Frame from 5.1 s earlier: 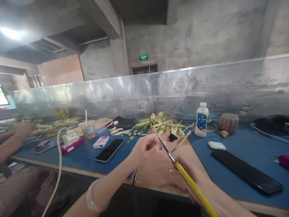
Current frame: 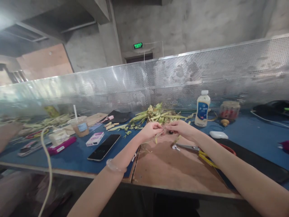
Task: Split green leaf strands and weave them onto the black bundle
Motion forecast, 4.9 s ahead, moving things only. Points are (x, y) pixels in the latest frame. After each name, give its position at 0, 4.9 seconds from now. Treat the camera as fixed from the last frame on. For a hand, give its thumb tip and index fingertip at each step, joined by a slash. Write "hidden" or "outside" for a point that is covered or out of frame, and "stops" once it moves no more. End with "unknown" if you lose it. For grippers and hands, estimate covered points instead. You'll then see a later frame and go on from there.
pale green leaf strand: (162, 128) (159, 141)

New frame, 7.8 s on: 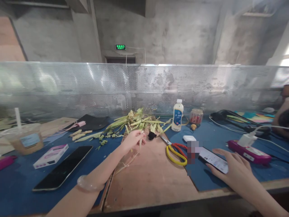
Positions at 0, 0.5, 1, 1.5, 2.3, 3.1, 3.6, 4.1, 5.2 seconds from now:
right hand: (210, 164)/(214, 151) (199, 152)/(202, 135) (195, 146)/(202, 132) (148, 129)/(147, 132) (146, 133)/(144, 136) (147, 134)/(144, 137) (146, 135)/(144, 137) (146, 136)/(144, 138) (147, 134)/(145, 138)

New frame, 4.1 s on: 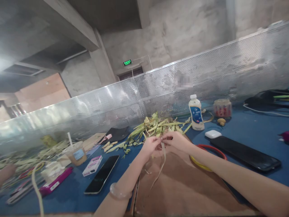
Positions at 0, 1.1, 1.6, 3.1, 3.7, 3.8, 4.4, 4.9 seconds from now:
pale green leaf strand: (163, 147) (164, 147) (164, 147) (178, 115) (165, 128) (164, 129) (163, 137) (164, 143)
left hand: (163, 139)/(164, 142) (158, 135)/(161, 138) (162, 138)/(160, 139) (71, 133)/(78, 125) (165, 129)/(165, 130) (166, 131)/(166, 131) (166, 133)/(165, 133) (163, 134)/(165, 140)
right hand: (163, 140)/(161, 142) (163, 138)/(162, 142) (164, 138)/(162, 140) (183, 113)/(183, 113) (166, 126)/(164, 128) (166, 128)/(164, 128) (167, 131)/(165, 132) (165, 137)/(163, 139)

